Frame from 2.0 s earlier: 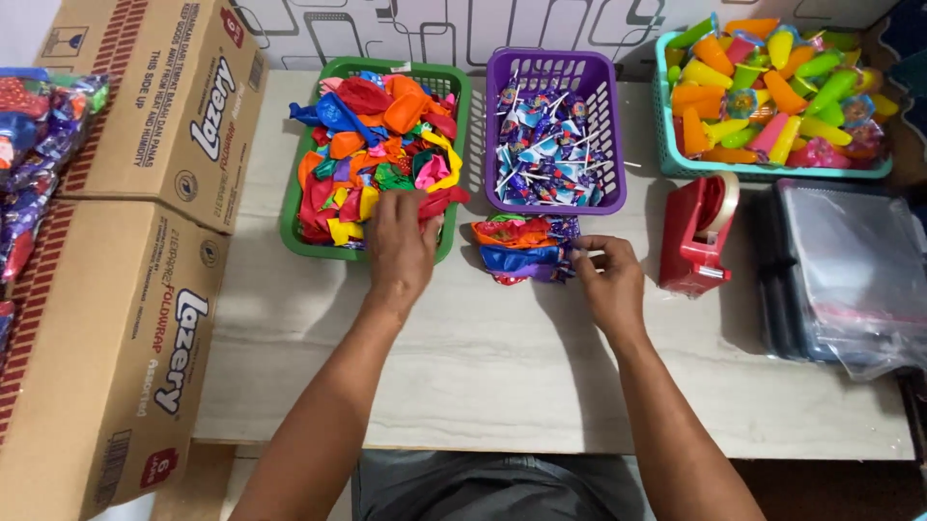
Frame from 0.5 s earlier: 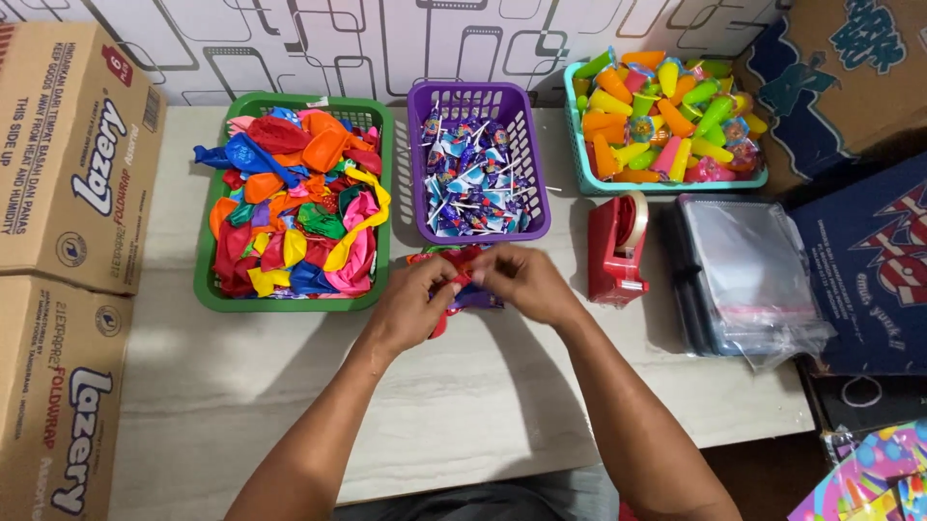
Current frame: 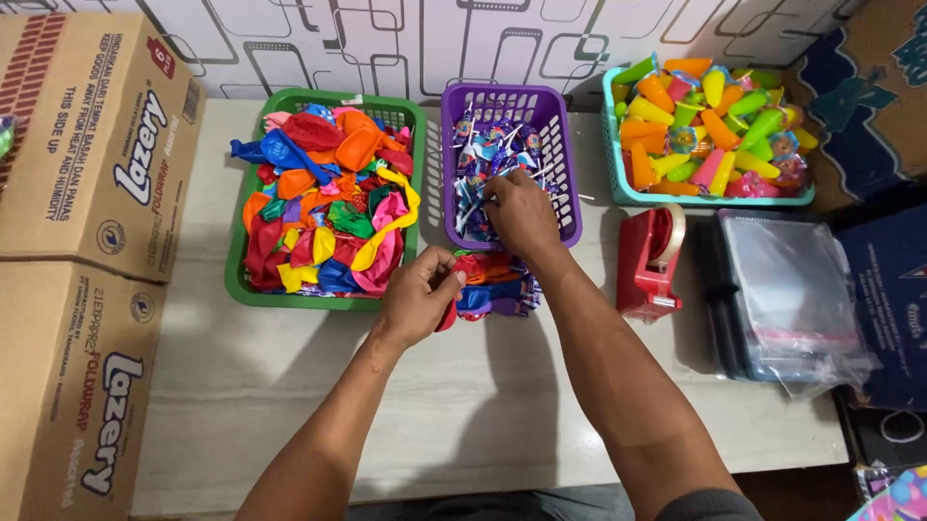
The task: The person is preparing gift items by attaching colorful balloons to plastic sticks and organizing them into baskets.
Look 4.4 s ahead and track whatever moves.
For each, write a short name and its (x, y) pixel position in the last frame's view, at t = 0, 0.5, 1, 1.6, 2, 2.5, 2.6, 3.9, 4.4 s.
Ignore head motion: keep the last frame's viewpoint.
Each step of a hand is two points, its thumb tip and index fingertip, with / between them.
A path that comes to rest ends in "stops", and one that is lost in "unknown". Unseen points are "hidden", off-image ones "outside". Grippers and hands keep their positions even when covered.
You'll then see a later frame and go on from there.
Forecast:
red balloon: (449, 307) (465, 304) (468, 319) (462, 338) (472, 341) (489, 342) (490, 344) (481, 366) (487, 361)
purple-wrapped lollipop: hidden (519, 240) (528, 282) (545, 308) (538, 326) (529, 339) (529, 339) (523, 317) (524, 315)
left hand: (460, 277)/(461, 276) (472, 281)/(472, 281) (476, 294)/(479, 290) (476, 311)/(482, 307) (485, 328)/(490, 328) (498, 349)/(503, 343) (500, 351)/(505, 344) (508, 335)/(502, 325) (496, 329)/(505, 325)
right hand: (492, 206)/(488, 198) (524, 234)/(519, 228) (544, 282)/(534, 276) (555, 312)/(553, 307) (549, 331)/(546, 327) (521, 345)/(519, 340) (518, 347)/(516, 341) (513, 336)/(520, 300) (521, 333)/(524, 287)

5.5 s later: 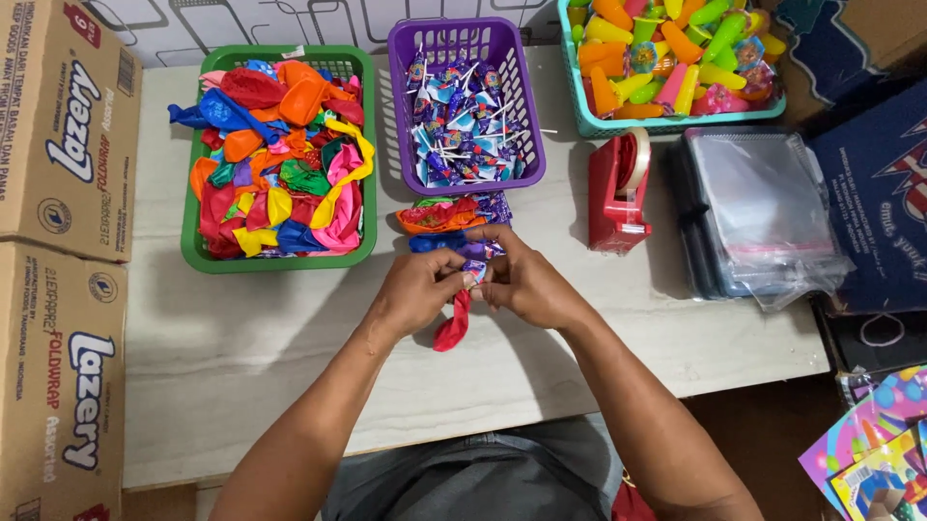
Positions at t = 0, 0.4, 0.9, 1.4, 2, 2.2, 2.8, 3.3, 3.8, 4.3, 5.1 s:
red balloon: (453, 321) (461, 312) (465, 312) (470, 316) (448, 311) (464, 295) (467, 279) (455, 283) stops
purple-wrapped lollipop: (474, 272) (459, 264) (462, 259) (460, 269) (477, 274) (490, 286) (505, 269) hidden hidden hidden (506, 266)
yellow balloon: (278, 205) (278, 205) (278, 205) (278, 205) (278, 205) (278, 205) (278, 205) (271, 205) (363, 188) (437, 231) (442, 229)
left hand: (465, 278)/(467, 267) (456, 265)/(454, 265) (451, 264)/(454, 265) (453, 276)/(458, 270) (462, 298)/(463, 284) (459, 299)/(466, 288) (444, 288)/(443, 276) (284, 214)/(254, 209) (348, 182)/(351, 185) (406, 219)/(408, 218) (440, 222)/(442, 218)
right hand: (475, 296)/(469, 238) (477, 283)/(474, 279) (472, 283)/(473, 281) (480, 275)/(477, 269) (481, 284)/(483, 258) (492, 287)/(492, 282) (507, 265)/(519, 248) (453, 243)/(451, 236) (435, 219)/(430, 202) (475, 246)/(478, 238) (488, 162)/(484, 157)

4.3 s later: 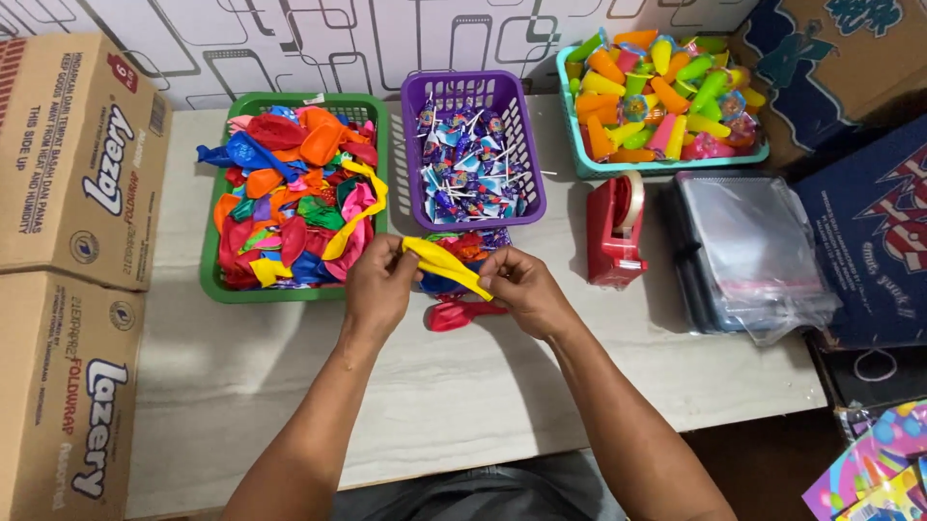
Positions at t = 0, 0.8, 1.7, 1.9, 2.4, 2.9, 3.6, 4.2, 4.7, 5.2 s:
yellow balloon: (443, 265) (449, 264) (421, 254) (416, 252) (433, 264) (444, 282) (456, 305) (450, 309) (452, 320) (455, 320)
purple-wrapped lollipop: hidden hidden hidden (495, 176) (511, 210) (507, 237) (482, 277) (483, 265) (483, 273) (485, 288)
left hand: (414, 254)/(416, 253) (446, 256)/(448, 253) (427, 235)/(429, 230) (421, 230)/(423, 225) (445, 241)/(445, 235) (456, 264)/(458, 259) (467, 290)/(471, 285) (462, 280)/(463, 273) (460, 288)/(467, 284) (465, 288)/(472, 284)
right hand: (479, 279)/(482, 272) (491, 201)/(487, 197) (482, 186)/(484, 183) (493, 170)/(494, 166) (529, 209)/(523, 199) (510, 240)/(506, 231) (478, 282)/(482, 273) (474, 282)/(481, 251) (475, 283)/(475, 262) (473, 292)/(474, 281)

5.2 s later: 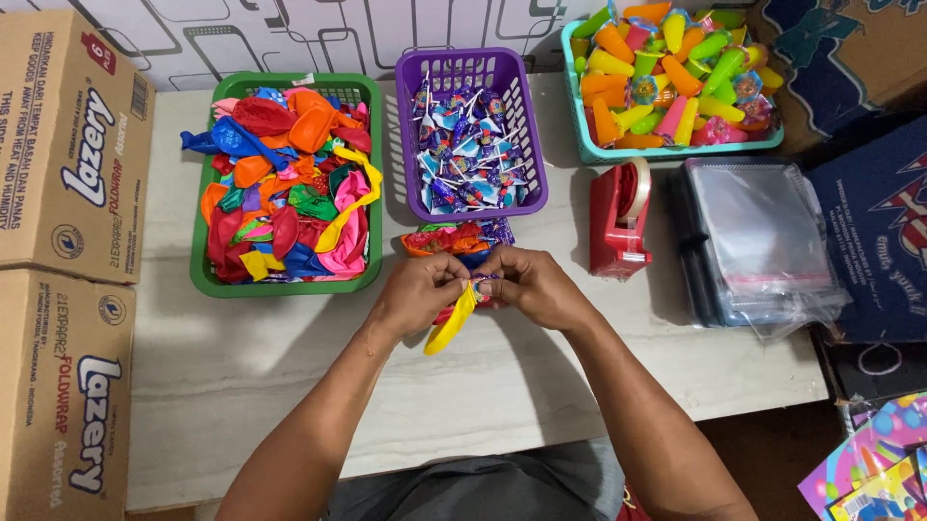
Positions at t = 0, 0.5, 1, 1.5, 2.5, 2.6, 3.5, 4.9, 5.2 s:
yellow balloon: (452, 318) (467, 316) (467, 314) (461, 324) (454, 324) (466, 331) (478, 280) (455, 295) (455, 295)
purple-wrapped lollipop: (482, 285) (463, 267) (457, 265) (465, 272) (480, 271) (480, 274) (519, 271) hidden hidden
left hand: (463, 284)/(470, 280) (457, 270)/(457, 270) (453, 266)/(454, 266) (469, 280)/(468, 290) (462, 287)/(472, 280) (463, 288)/(472, 283) (452, 286)/(458, 282) (303, 233)/(292, 224) (272, 203)/(279, 197)
right hand: (471, 291)/(471, 278) (482, 274)/(486, 265) (468, 284)/(470, 281) (482, 281)/(482, 278) (480, 274)/(485, 272) (479, 277)/(484, 273) (517, 268)/(525, 271) (430, 264)/(431, 262) (405, 258)/(405, 261)

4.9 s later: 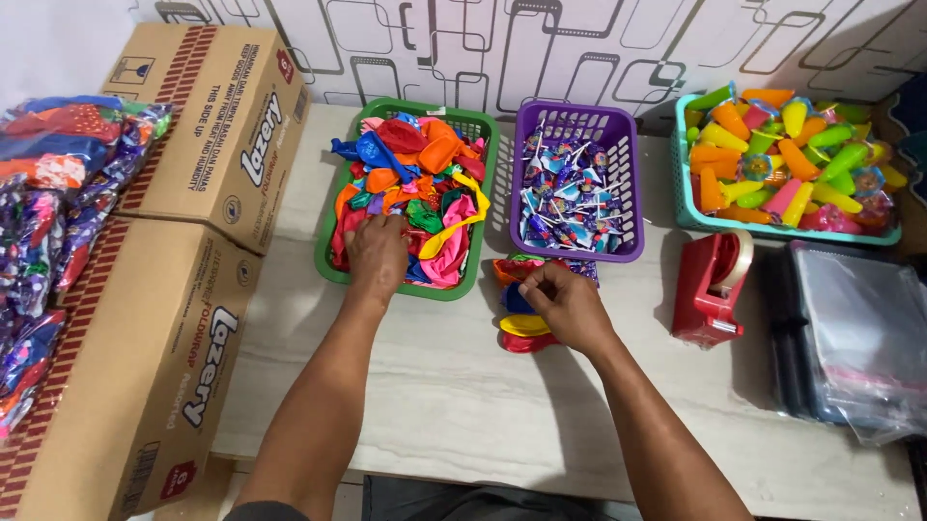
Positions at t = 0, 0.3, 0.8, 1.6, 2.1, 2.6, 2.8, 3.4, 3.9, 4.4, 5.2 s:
red balloon: hidden (404, 234) (527, 257) (540, 284) (538, 300) (511, 304) (515, 295) (526, 286) (533, 303) (530, 314) (543, 316)
purple-wrapped lollipop: hidden hidden hidden hidden hidden hidden hidden (615, 228) (616, 264) (605, 288) (581, 299)
left hand: (409, 240)/(402, 230) (399, 209)/(405, 205) (507, 245)/(521, 230) (510, 272)/(524, 268) (539, 320)/(541, 289) (528, 286)/(532, 279) (526, 269)/(534, 263) (539, 256)/(544, 254) (550, 275)/(553, 275) (549, 291)/(553, 290) (561, 303)/(563, 299)
right hand: (527, 290)/(528, 289) (508, 280)/(506, 283) (558, 249)/(546, 221) (575, 288)/(573, 273) (544, 309)/(541, 294) (572, 271)/(567, 259) (606, 233)/(604, 227) (620, 224)/(618, 217) (628, 271)/(628, 261) (614, 287)/(619, 271) (587, 299)/(595, 270)

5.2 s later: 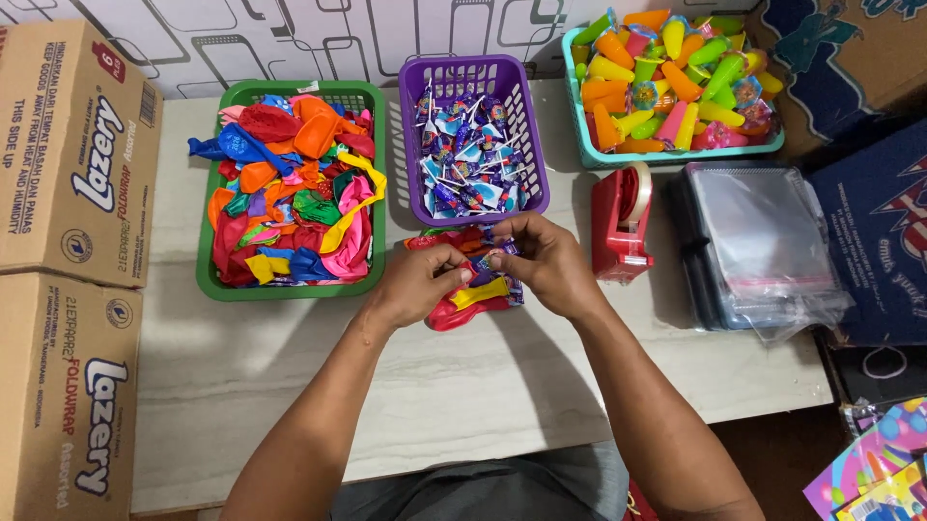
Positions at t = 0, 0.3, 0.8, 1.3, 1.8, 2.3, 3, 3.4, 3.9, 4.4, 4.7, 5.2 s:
red balloon: (446, 292) (446, 293) (452, 293) (452, 294) (451, 295) (447, 303) (458, 309) (454, 315) (464, 315) (465, 312) (458, 318) (456, 315)
purple-wrapped lollipop: (485, 265) (484, 265) (481, 267) (480, 267) (477, 266) (481, 258) (488, 269) (486, 286) (462, 266) (462, 263) (467, 269) (474, 269)
right hand: (491, 264)/(495, 232) (488, 265)/(496, 247) (488, 263)/(496, 251) (485, 256)/(495, 248) (479, 259)/(491, 253) (469, 283)/(473, 242) (480, 287)/(486, 258) (481, 302)/(482, 280) (485, 273)/(488, 264) (474, 287)/(476, 286) (480, 285)/(484, 284) (486, 279)/(483, 265)

